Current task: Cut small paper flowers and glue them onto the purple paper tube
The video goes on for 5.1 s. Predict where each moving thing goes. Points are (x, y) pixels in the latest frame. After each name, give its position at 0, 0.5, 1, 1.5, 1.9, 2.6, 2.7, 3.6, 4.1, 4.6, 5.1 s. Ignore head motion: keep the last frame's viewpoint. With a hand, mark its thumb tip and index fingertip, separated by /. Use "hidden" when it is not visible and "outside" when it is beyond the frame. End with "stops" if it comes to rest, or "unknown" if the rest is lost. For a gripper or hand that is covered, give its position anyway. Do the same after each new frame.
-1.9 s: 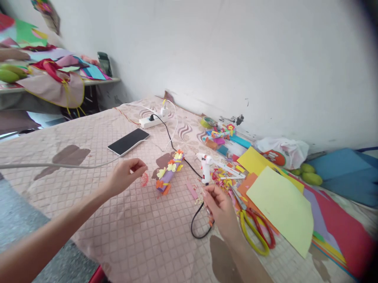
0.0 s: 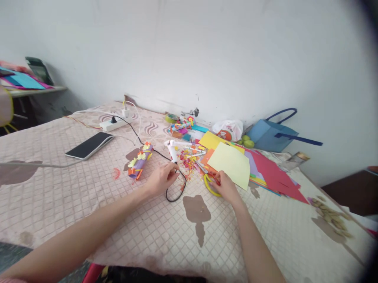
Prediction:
red and yellow handled scissors: (209, 178) (233, 170) (234, 176) stops
small yellow paper piece: hidden hidden hidden (219, 176) (218, 175) (218, 172) (221, 169) (196, 164) (198, 166) (196, 172) (196, 170)
left hand: (177, 174)/(179, 172) (177, 174)/(178, 173) (176, 175)/(178, 176) (177, 171)/(170, 178) (180, 177)/(170, 180) (179, 177)/(170, 181) (179, 177)/(170, 181) (198, 166)/(194, 169) (195, 174)/(192, 166) (193, 177)/(193, 174) (196, 176)/(193, 175)
right hand: (211, 183)/(216, 180) (232, 173)/(238, 175) (219, 172)/(220, 171) (216, 176)/(215, 172) (218, 176)/(215, 171) (222, 174)/(221, 175) (224, 171)/(223, 173) (203, 167)/(199, 160) (200, 173)/(198, 172) (200, 177)/(198, 170) (199, 177)/(200, 175)

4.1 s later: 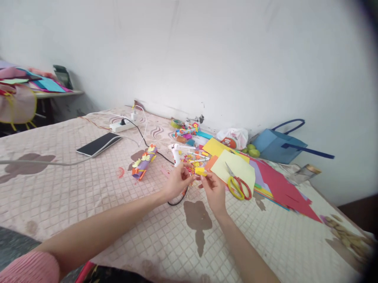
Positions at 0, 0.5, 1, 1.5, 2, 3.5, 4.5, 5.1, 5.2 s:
small yellow paper piece: (200, 171) (198, 176) (198, 174) (197, 174) (197, 176) (196, 179) (193, 180) (197, 177) (197, 180)
left hand: (197, 178)/(194, 170) (195, 181)/(196, 178) (198, 180)/(196, 179) (197, 178)/(192, 179) (197, 179)/(191, 177) (198, 180)/(192, 182) (202, 189)/(198, 190) (197, 178)/(192, 184) (197, 178)/(194, 181)
right hand: (202, 178)/(201, 176) (202, 182)/(200, 174) (201, 181)/(202, 179) (201, 179)/(201, 180) (200, 179)/(204, 176) (205, 175)/(200, 180) (198, 179)/(200, 185) (198, 180)/(199, 185) (196, 183)/(199, 187)

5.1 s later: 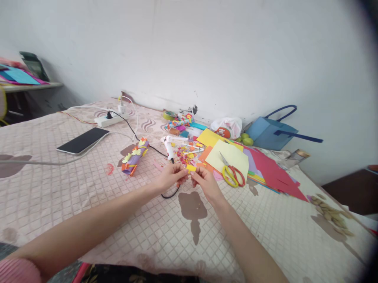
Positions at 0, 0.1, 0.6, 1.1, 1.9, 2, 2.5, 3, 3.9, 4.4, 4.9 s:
red and yellow handled scissors: (230, 171) (230, 171) (230, 171) (230, 171) (229, 157) (217, 164) (185, 195) (185, 194) (186, 194) stops
small yellow paper piece: (191, 168) (190, 171) (188, 172) (187, 171) (181, 159) (179, 157) (174, 152) (174, 152) (174, 152) (177, 154) (178, 155)
left hand: (190, 169)/(186, 175) (190, 170)/(187, 173) (188, 173)/(184, 175) (188, 171)/(184, 173) (180, 160)/(180, 161) (178, 158)/(178, 158) (172, 155)/(173, 154) (172, 154)/(173, 153) (172, 154)/(174, 154) (176, 156)/(177, 156) (176, 158)/(177, 158)
right hand: (191, 172)/(193, 177) (189, 174)/(193, 179) (196, 169)/(196, 174) (196, 171)/(197, 176) (224, 161)/(222, 163) (214, 166)/(208, 168) (195, 184)/(173, 203) (195, 182)/(175, 201) (194, 181)/(174, 200) (196, 178)/(177, 197) (195, 179)/(180, 196)

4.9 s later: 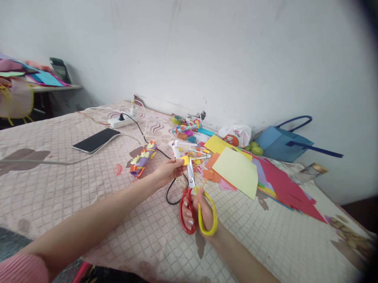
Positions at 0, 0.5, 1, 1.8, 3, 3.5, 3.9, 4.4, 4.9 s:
red and yellow handled scissors: (196, 200) (195, 201) (197, 200) (198, 199) (238, 178) stops
small yellow paper piece: (185, 160) (186, 161) (186, 163) (187, 165) (195, 180) (195, 175) (199, 182) (197, 179) (198, 177)
small yellow paper piece: hidden hidden hidden hidden (201, 179) (218, 176) stops
left hand: (184, 163)/(184, 163) (184, 163)/(184, 164) (186, 165)/(185, 165) (188, 166)/(184, 167) (197, 179)/(191, 181) (196, 176)/(191, 175) (197, 183)/(200, 178) (196, 180)/(196, 178) (200, 182)/(195, 180)
right hand: (203, 187)/(186, 203) (203, 189)/(186, 205) (205, 186)/(188, 205) (206, 185)/(190, 204) (203, 178)/(205, 182) (218, 174)/(218, 175) (201, 181)/(202, 178) (202, 184)/(202, 179) (201, 180)/(202, 181)

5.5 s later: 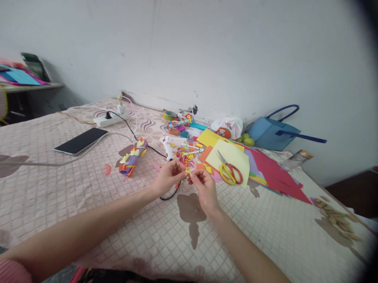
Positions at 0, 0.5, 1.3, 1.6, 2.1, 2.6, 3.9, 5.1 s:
small yellow paper piece: (188, 171) (188, 172) (187, 172) (187, 172) (187, 173) (187, 173) (171, 193) (188, 175)
left hand: (190, 175)/(185, 171) (191, 177)/(186, 176) (190, 176)/(186, 171) (190, 176)/(185, 170) (189, 175)/(185, 169) (190, 176)/(186, 172) (189, 172)/(185, 176) (188, 168)/(186, 179)
right hand: (192, 174)/(193, 176) (192, 174)/(194, 176) (193, 174)/(193, 176) (192, 174)/(193, 176) (195, 171)/(191, 172) (191, 174)/(192, 178) (192, 174)/(187, 172) (189, 178)/(191, 179)

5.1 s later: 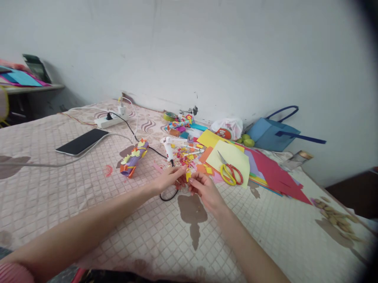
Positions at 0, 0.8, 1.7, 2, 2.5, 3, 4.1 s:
small yellow paper piece: (188, 176) (184, 185) (188, 196) (189, 203) stops
small yellow paper piece: (209, 171) (209, 171) (209, 169) (211, 167) (191, 172) (192, 174) (188, 171)
left hand: (188, 168)/(187, 180) (190, 179)/(184, 183) (190, 204)/(193, 199) (192, 192)/(193, 185) (192, 177)/(188, 174) (192, 178)/(188, 177) (190, 174)/(185, 172)
right hand: (190, 179)/(191, 180) (186, 184)/(189, 188) (212, 172)/(212, 170) (211, 167)/(213, 168) (195, 175)/(191, 171) (194, 173)/(195, 176) (191, 175)/(191, 177)

